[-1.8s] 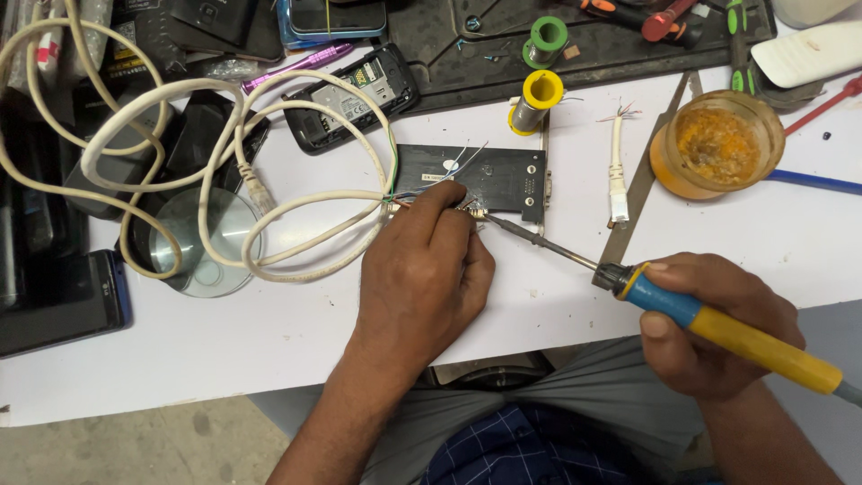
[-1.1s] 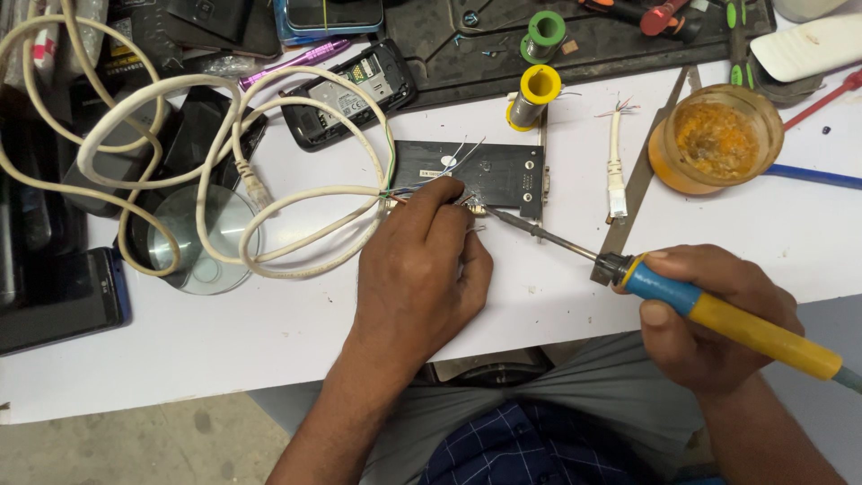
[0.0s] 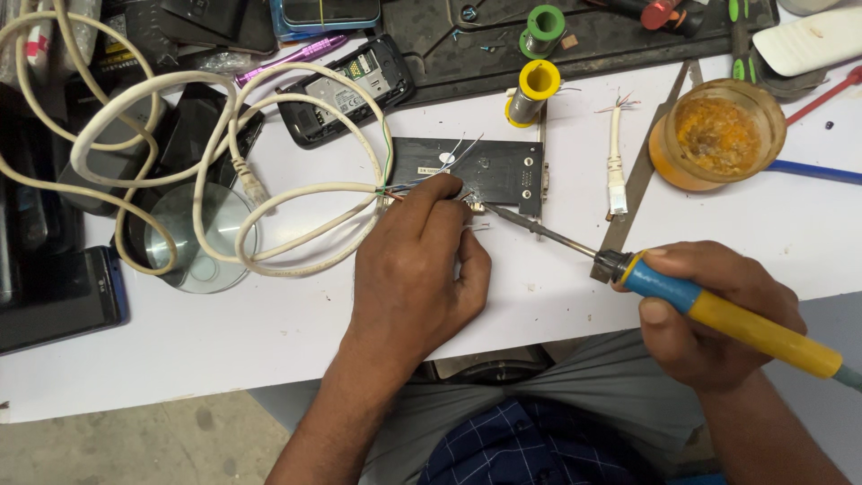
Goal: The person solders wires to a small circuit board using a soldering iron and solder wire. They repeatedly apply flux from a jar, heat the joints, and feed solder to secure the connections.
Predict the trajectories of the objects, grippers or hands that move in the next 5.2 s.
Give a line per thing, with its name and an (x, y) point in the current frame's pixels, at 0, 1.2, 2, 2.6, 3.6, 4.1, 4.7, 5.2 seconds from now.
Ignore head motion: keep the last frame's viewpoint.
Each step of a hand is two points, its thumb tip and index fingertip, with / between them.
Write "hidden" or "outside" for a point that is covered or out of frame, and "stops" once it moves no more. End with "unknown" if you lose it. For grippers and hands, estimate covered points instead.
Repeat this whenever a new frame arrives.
left hand: (462, 235)/(462, 211) (466, 231)/(463, 215) (465, 218)/(460, 210) (469, 217)/(464, 209) stops

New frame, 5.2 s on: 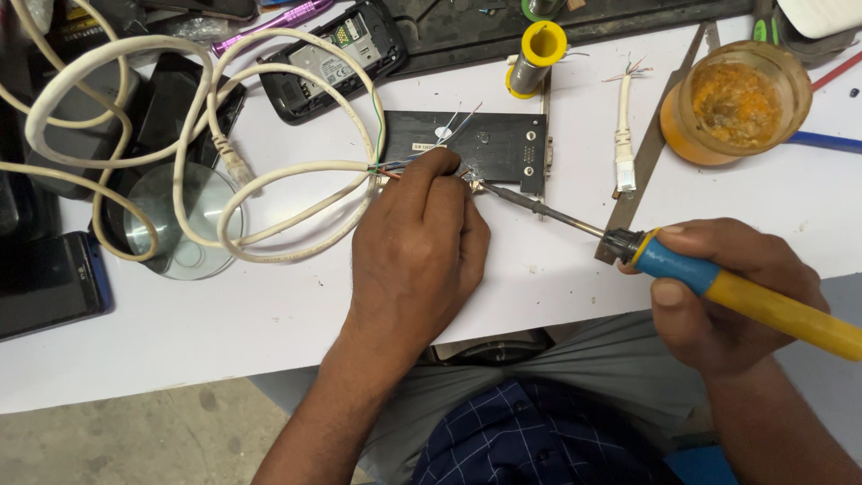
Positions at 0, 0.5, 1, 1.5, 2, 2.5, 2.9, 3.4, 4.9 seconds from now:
blue and yellow soldering iron: (677, 267) (675, 265) (675, 265) (680, 264) (682, 265) (771, 242) (814, 226) (808, 215) (790, 233)
black circuit board with metal bracket: (469, 147) (467, 147) (465, 145) (465, 145) (464, 146) (471, 149) (483, 183) (498, 173) (469, 182)
long white network cable with stripped wires: (249, 185) (251, 188) (249, 196) (252, 197) (248, 190) (250, 188) (257, 189) (265, 175) (295, 205)
left hand: (467, 201)/(459, 192) (468, 201)/(460, 193) (470, 200)/(462, 194) (472, 201)/(462, 196) (470, 196)/(459, 187) (486, 195)/(465, 173) (479, 229)/(475, 194) (477, 212)/(481, 188) (498, 210)/(503, 209)
right hand: (662, 270)/(683, 224) (663, 269)/(682, 222) (659, 270)/(682, 224) (666, 271)/(689, 227) (672, 271)/(696, 231) (766, 254)/(780, 213) (817, 238)/(806, 205) (814, 231)/(804, 202) (804, 246)/(779, 217)

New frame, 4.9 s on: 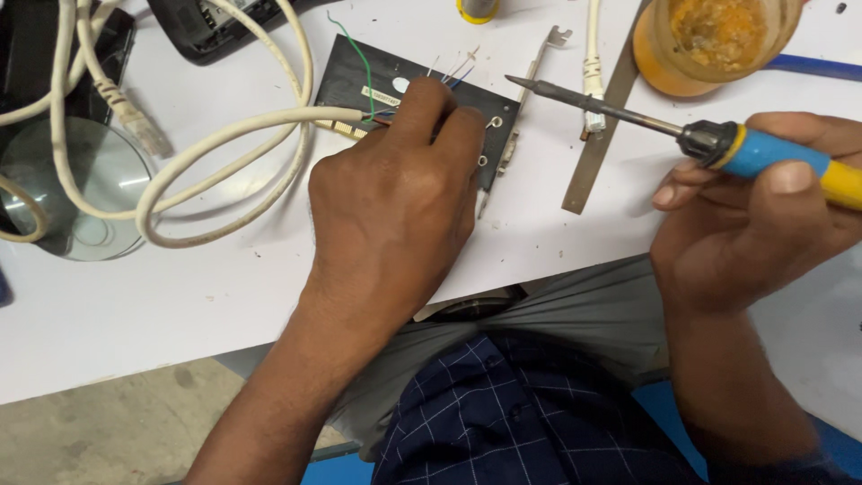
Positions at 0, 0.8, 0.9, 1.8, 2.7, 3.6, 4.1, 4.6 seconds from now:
blue and yellow soldering iron: (773, 158) (749, 176) (747, 177) (747, 179) (744, 176) (758, 179) (751, 178) (792, 166)
right hand: (789, 171)/(762, 140) (750, 185)/(759, 151) (750, 185)/(759, 155) (752, 188)/(760, 157) (749, 184)/(758, 159) (760, 189)/(773, 153) (757, 186)/(759, 151) (806, 171)/(794, 141)

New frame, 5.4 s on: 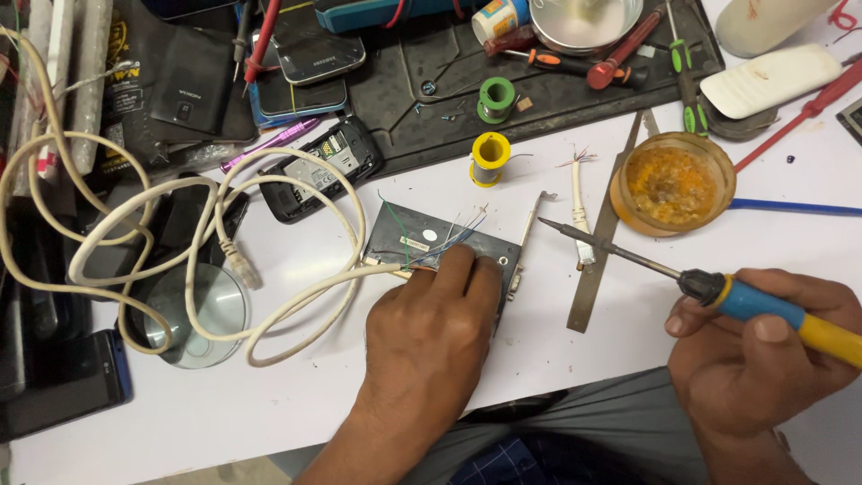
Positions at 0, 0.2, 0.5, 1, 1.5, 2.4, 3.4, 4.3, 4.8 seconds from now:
blue and yellow soldering iron: (761, 304) (763, 307) (759, 307) (763, 310) (766, 304) (795, 325) (734, 224) (728, 246) (720, 250)
long white network cable with stripped wires: (283, 309) (283, 307) (281, 307) (273, 293) (265, 296) (265, 296) (265, 296) (263, 278) (266, 287)
left hand: (476, 298)/(479, 283) (475, 300)/(481, 284) (469, 301)/(479, 280) (487, 300)/(488, 247) outside (481, 303)/(463, 298) (405, 359)/(395, 354) (457, 264)/(448, 234) (463, 263)/(463, 248)
right hand: (761, 311)/(757, 292) (764, 314)/(759, 289) (762, 316)/(756, 288) (770, 321)/(761, 288) (785, 317)/(765, 293) (840, 320)/(784, 301) (788, 223)/(722, 254) (742, 249)/(719, 251) (712, 257)/(698, 241)

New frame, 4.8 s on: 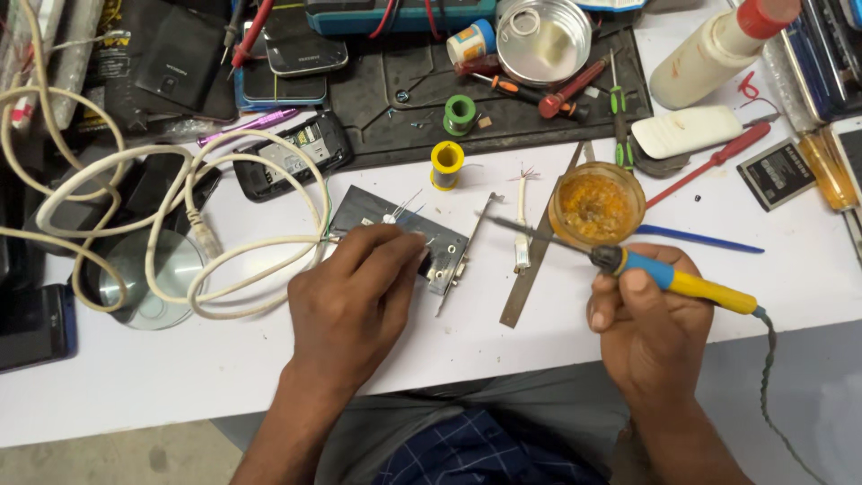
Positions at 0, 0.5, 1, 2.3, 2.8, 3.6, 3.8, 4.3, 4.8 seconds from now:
blue and yellow soldering iron: (646, 269) (659, 283) (632, 282) (628, 282) (625, 281) (639, 284) (647, 298) (576, 351) (574, 348)
left hand: (417, 256)/(417, 242) (416, 262)/(417, 245) (424, 271)/(422, 262) (427, 272)/(428, 264) (428, 269)/(428, 264) (424, 269)/(419, 264) (412, 262)/(408, 259) stops
right hand: (639, 275)/(630, 260) (690, 284)/(658, 298) (657, 281)/(633, 297) (657, 283)/(628, 304) (651, 282)/(626, 298) (668, 281)/(635, 299) (642, 306)/(636, 291) (542, 346)/(577, 323) (542, 346)/(577, 323)

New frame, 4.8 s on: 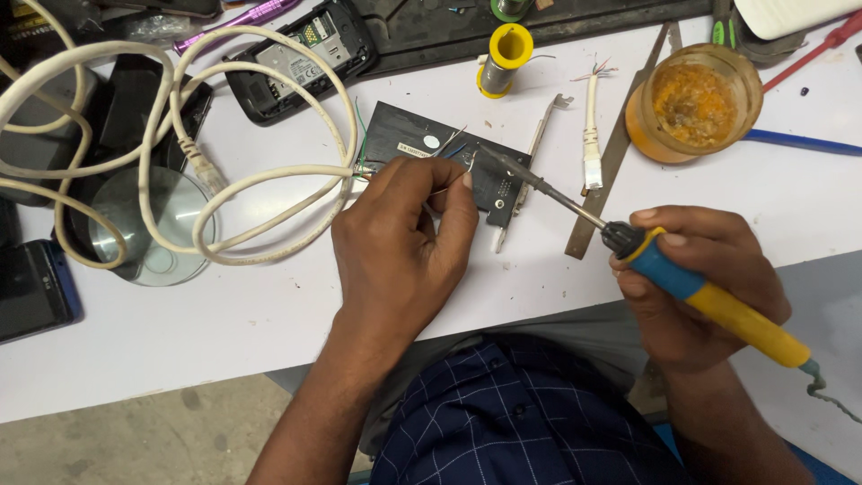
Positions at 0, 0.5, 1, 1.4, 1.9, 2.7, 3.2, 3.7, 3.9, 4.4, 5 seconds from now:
blue and yellow soldering iron: (665, 271) (672, 273) (701, 255) (769, 222) (803, 217) (606, 174) (617, 236) (654, 183) (645, 227) (650, 177) (635, 185)
black circuit board with metal bracket: (443, 156) (443, 156) (443, 156) (443, 156) (443, 156) (444, 170) (457, 188) stops
long white network cable with stripped wires: (229, 189) (227, 189) (229, 190) (232, 193) (229, 191) (258, 211) (264, 215) (269, 222) stops
left hand: (465, 181)/(458, 181) (463, 182)/(456, 183) (471, 180)/(468, 171) (474, 185)/(472, 175) (472, 184)/(474, 172) (502, 226)/(515, 202) (507, 228)/(517, 201) (514, 229)/(526, 210) stops
right hand: (623, 271)/(670, 242) (629, 272)/(673, 239) (664, 273)/(699, 223) (769, 231)/(743, 211) (807, 237)/(780, 210) (545, 200)/(566, 197) (555, 224)/(561, 248) (569, 229)/(640, 199) (566, 229)/(582, 243) (572, 224)/(635, 193) (557, 215)/(604, 201)

